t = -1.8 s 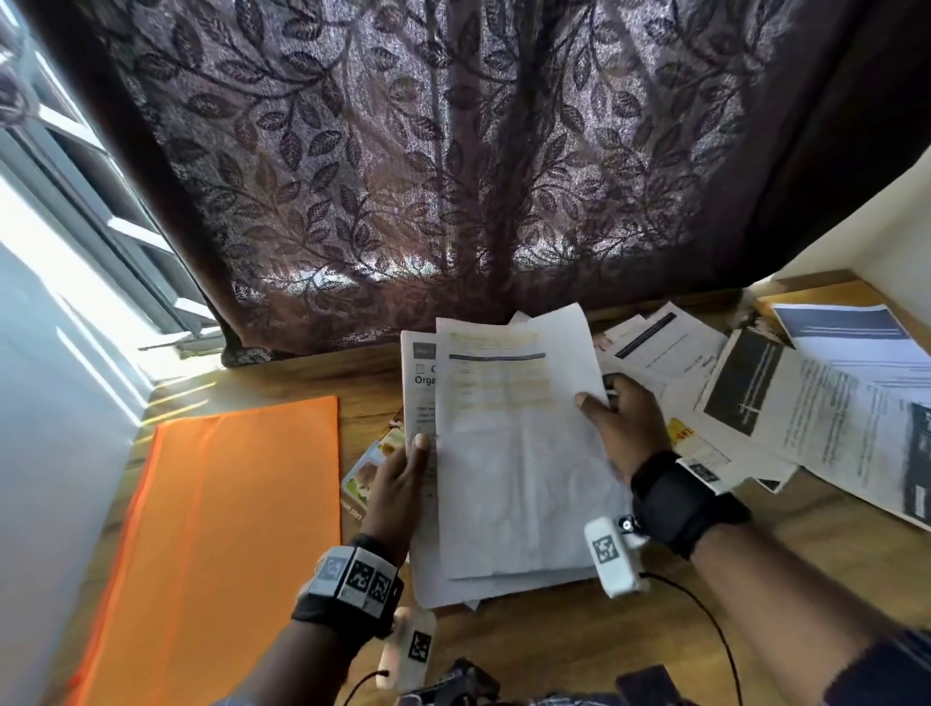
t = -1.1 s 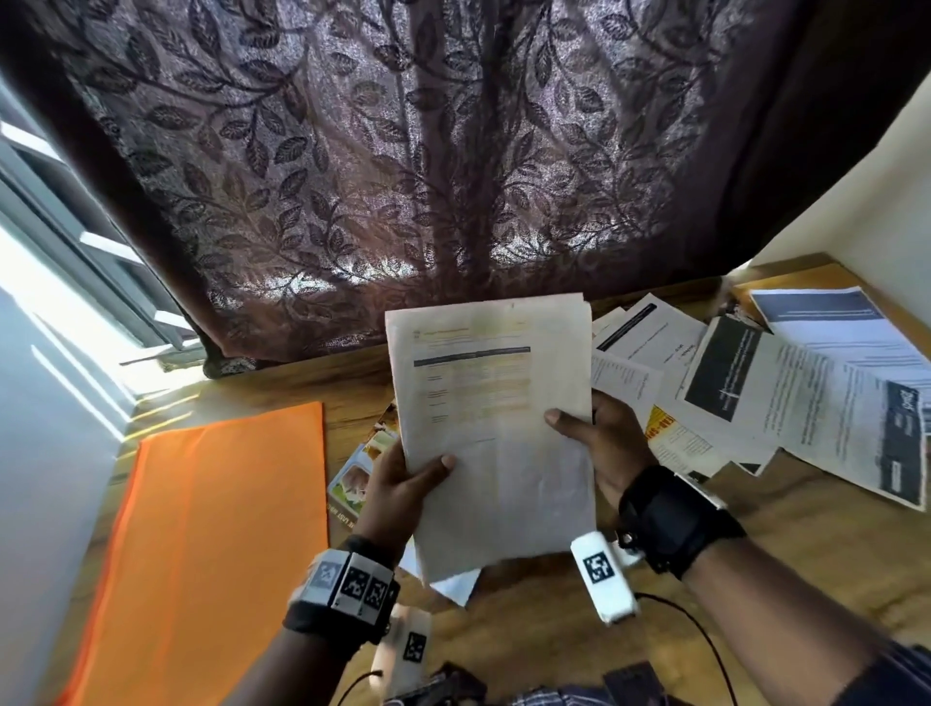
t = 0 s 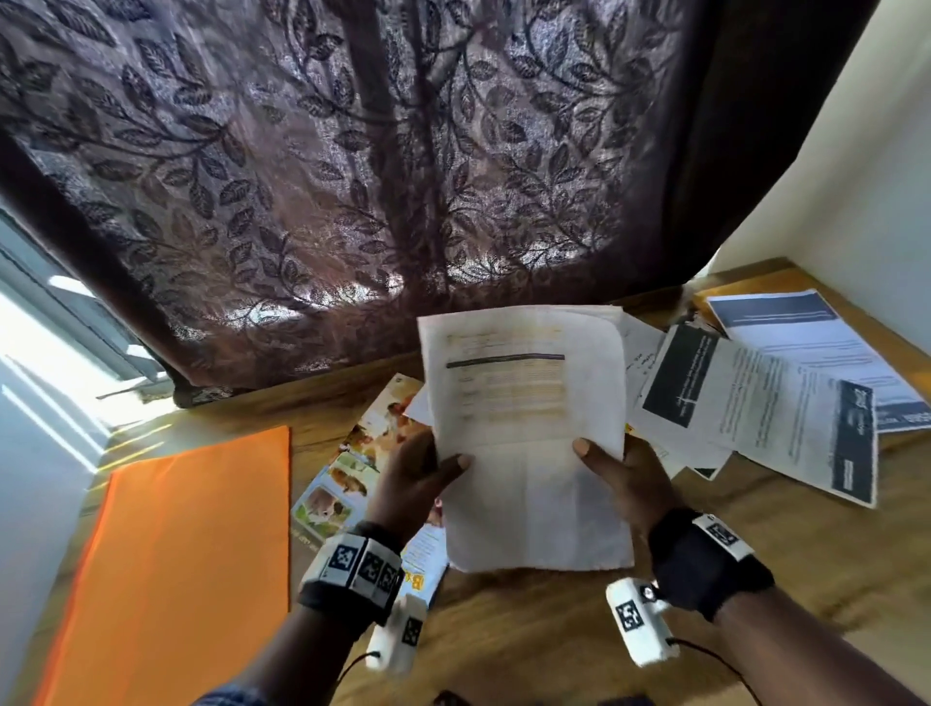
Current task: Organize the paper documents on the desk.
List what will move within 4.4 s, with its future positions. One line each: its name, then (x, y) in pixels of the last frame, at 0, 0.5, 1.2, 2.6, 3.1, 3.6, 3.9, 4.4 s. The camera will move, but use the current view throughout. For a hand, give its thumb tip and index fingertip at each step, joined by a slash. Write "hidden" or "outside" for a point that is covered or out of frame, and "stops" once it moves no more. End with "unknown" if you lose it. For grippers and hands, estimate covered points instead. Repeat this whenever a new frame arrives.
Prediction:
stack of white printed papers: (531, 437) (727, 436) (724, 415) (710, 421) (707, 410) (640, 416) (624, 375) (639, 363)
white sheet with photos and QR code: (419, 408) (588, 395) (618, 378) (682, 442) (706, 414) (743, 384) (751, 335) (806, 294)
left hand: (467, 454)/(458, 449) (569, 463)/(565, 447) (577, 470)/(565, 454) (603, 419)/(545, 357) (573, 370)/(571, 370) (560, 350)/(540, 356) (559, 314)/(542, 321) (621, 373)/(585, 351)
right hand: (574, 439)/(571, 435) (773, 453)/(768, 445) (769, 427)/(763, 413) (741, 429)/(734, 413) (714, 416)/(704, 401) (697, 388)/(674, 385) (670, 376)/(663, 364) (668, 385)/(667, 352)

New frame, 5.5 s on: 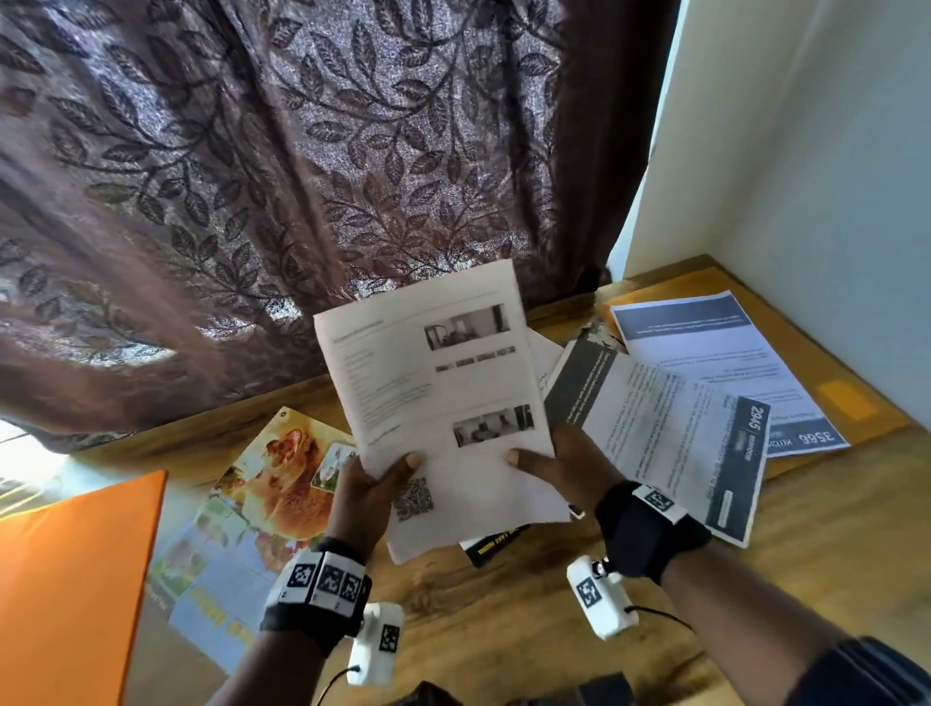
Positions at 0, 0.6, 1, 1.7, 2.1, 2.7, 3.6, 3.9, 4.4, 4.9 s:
stack of white printed papers: (444, 408) (371, 457) (352, 460) (355, 452) (355, 450) (350, 436) (352, 450) (361, 464) (328, 478) (427, 498)
white sheet with photos and QR code: (444, 408) (371, 457) (352, 460) (355, 452) (355, 450) (350, 436) (352, 450) (361, 464) (325, 478) hidden
"2945 Bedroom" sheet: (655, 434) (654, 420) (638, 420) (625, 428) (615, 431) (513, 499) (510, 442) (479, 403) (403, 469) (405, 509)
left hand: (417, 452)/(414, 444) (352, 497)/(347, 488) (325, 499)/(326, 489) (329, 488)/(332, 481) (329, 485)/(329, 477) (328, 469)/(325, 452) (325, 481)/(327, 469) (332, 488)/(332, 484) (328, 486)/(350, 485) (371, 524)/(374, 505)
right hand: (510, 449)/(502, 433) (535, 450)/(539, 408) (533, 445)/(533, 404) (534, 451)/(520, 428) (537, 442)/(532, 435) (526, 486)/(548, 500) (573, 370)/(582, 374) (542, 300)/(540, 287) (464, 347)/(468, 336) (450, 386)/(453, 365)

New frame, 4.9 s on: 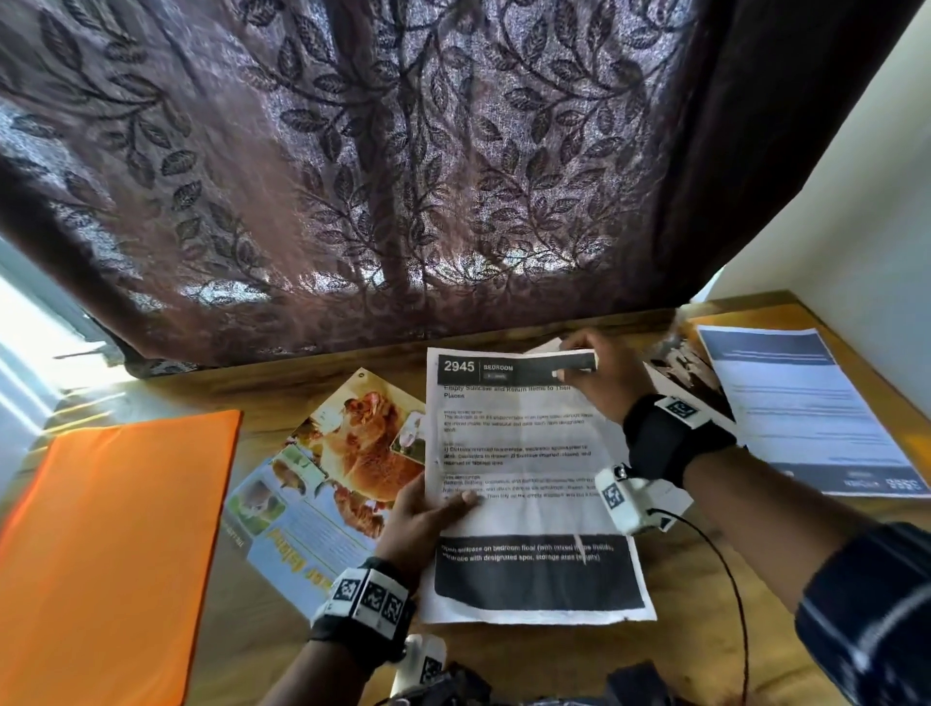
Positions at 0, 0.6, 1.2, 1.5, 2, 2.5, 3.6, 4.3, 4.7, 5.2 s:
stack of white printed papers: (527, 480) (502, 398) (517, 416) (532, 420) (695, 457) (900, 456) (857, 458) (862, 472) (863, 476) (865, 464)
"2945 Bedroom" sheet: (532, 485) (502, 403) (517, 419) (532, 423) (695, 460) (900, 456) (857, 458) (862, 472) (863, 476) (871, 465)
white "blinkit" sheet: (600, 389) (600, 389) (600, 389) (600, 389) (634, 408) (664, 424) (697, 444) (685, 492) (682, 532) (712, 459)
left hand: (473, 496)/(470, 479) (452, 439)/(457, 421) (482, 456)/(470, 421) (494, 445)/(494, 421) (613, 472)/(620, 457) (699, 550)/(665, 488) (740, 448)/(709, 430) (703, 454)/(644, 378) (690, 442)/(666, 415) (674, 376)/(655, 377)
right hand: (558, 375)/(565, 354) (560, 397)/(558, 376) (553, 440)/(545, 412) (582, 449)/(574, 425) (747, 470)/(743, 452) outside (910, 477)/(891, 473) (910, 498)/(893, 487) (908, 498)/(901, 484) (884, 474)/(868, 469)

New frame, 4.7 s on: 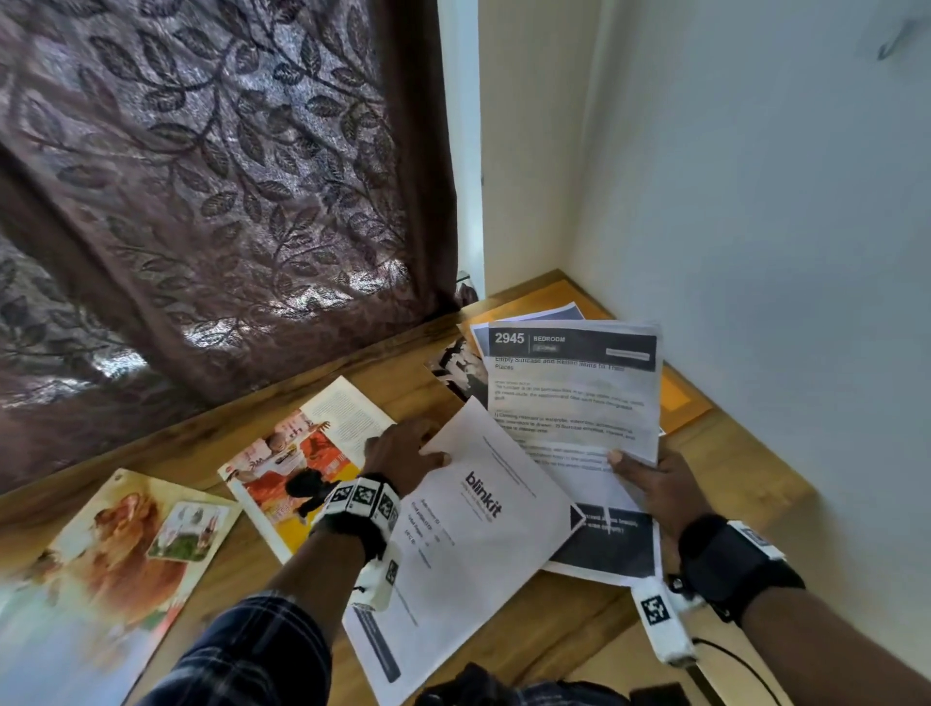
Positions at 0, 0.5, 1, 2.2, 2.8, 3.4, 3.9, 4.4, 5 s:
stack of white printed papers: (576, 444) (573, 433) (436, 457) (394, 431) (349, 438) (302, 472) (242, 497) (218, 506) (223, 522)
"2945 Bedroom" sheet: (576, 444) (577, 433) (493, 348) hidden hidden hidden hidden hidden hidden
white "blinkit" sheet: (458, 542) (455, 468) (429, 470) (394, 434) (346, 439) (297, 475) (234, 501) (207, 510) (213, 524)
"3566 Kitchen" sheet: (531, 316) (531, 316) (531, 316) (531, 316) (531, 316) (555, 387) (486, 446) (482, 459) (486, 462)
left hand: (452, 451)/(436, 428) (396, 400)/(391, 402) (347, 416)/(350, 418) (352, 463)/(342, 429) (322, 480)/(317, 460) (275, 514)/(274, 497) (216, 544)/(213, 530) (194, 556)/(188, 542) (208, 573)/(202, 564)
right hand: (610, 454)/(603, 443) (586, 440)/(577, 437) (476, 439)/(471, 433) (428, 448)/(434, 416) (489, 380)/(477, 393) (538, 452)/(541, 448) (384, 446)/(424, 479) (420, 482)/(402, 433) (428, 472)/(408, 434)

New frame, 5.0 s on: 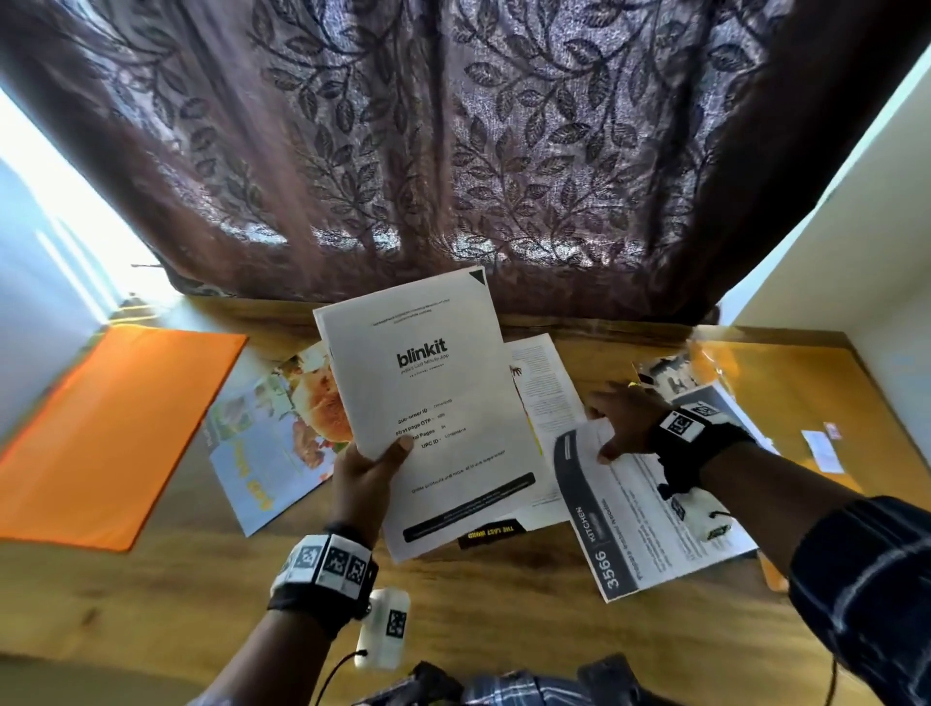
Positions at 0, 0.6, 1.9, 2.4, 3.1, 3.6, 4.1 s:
stack of white printed papers: (431, 410) (432, 403) (503, 417) (481, 395) (482, 388) (475, 404) (464, 426)
"3566 Kitchen" sheet: (662, 495) (617, 459) (503, 420) (475, 398) (473, 391) (468, 407) (461, 430)
left hand: (405, 444)/(405, 434) (413, 434)/(409, 428) (456, 426)/(463, 414) (427, 402)/(430, 373) (415, 389)/(420, 371) (410, 430)/(411, 406) (399, 467)/(404, 438)
right hand: (600, 469)/(596, 423) (615, 383)/(609, 376) (574, 381)/(571, 373) (544, 370)/(555, 353) (534, 396)/(538, 374) (508, 440)/(512, 420) (511, 482)/(503, 460)

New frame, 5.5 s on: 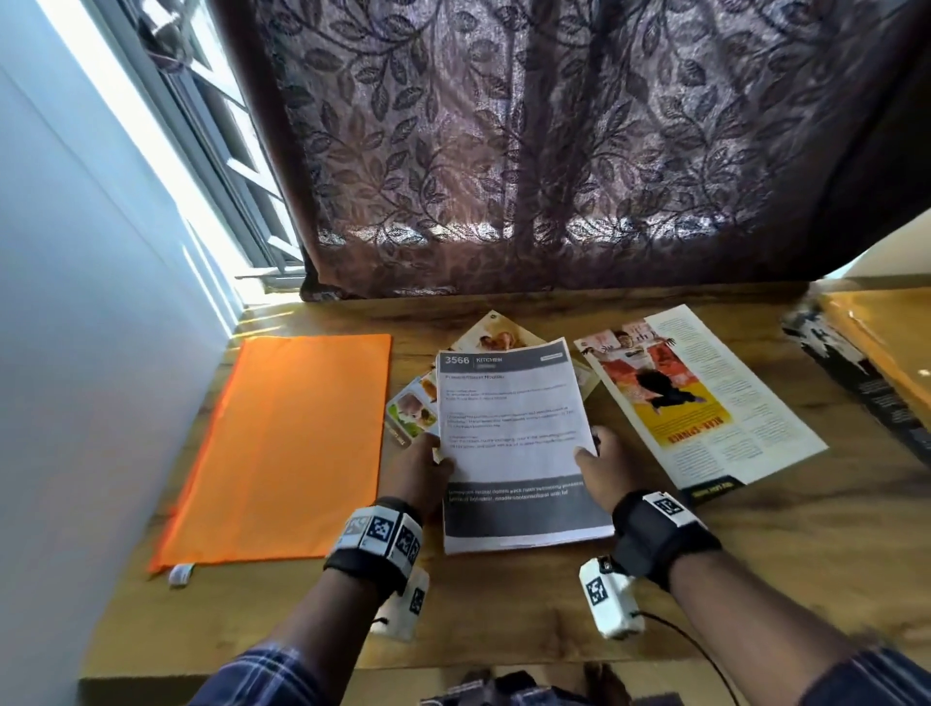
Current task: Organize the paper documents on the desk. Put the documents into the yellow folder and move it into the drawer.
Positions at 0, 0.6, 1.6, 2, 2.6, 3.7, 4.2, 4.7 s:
stack of white printed papers: (515, 444) (513, 408) stops
"3566 Kitchen" sheet: (515, 444) (513, 408) stops
translucent yellow plastic folder: (890, 335) (890, 335) (890, 335) outside outside outside (781, 446) (587, 388)
left hand: (450, 459)/(443, 446) (568, 451)/(554, 429) (915, 438)/(887, 408) outside/(903, 384) outside (837, 397)/(804, 347) (651, 446)/(612, 393) (453, 481)/(479, 444)
right hand: (579, 453)/(572, 446) (654, 457)/(662, 453) outside outside outside outside (832, 377)/(818, 368) (656, 381)/(702, 324)

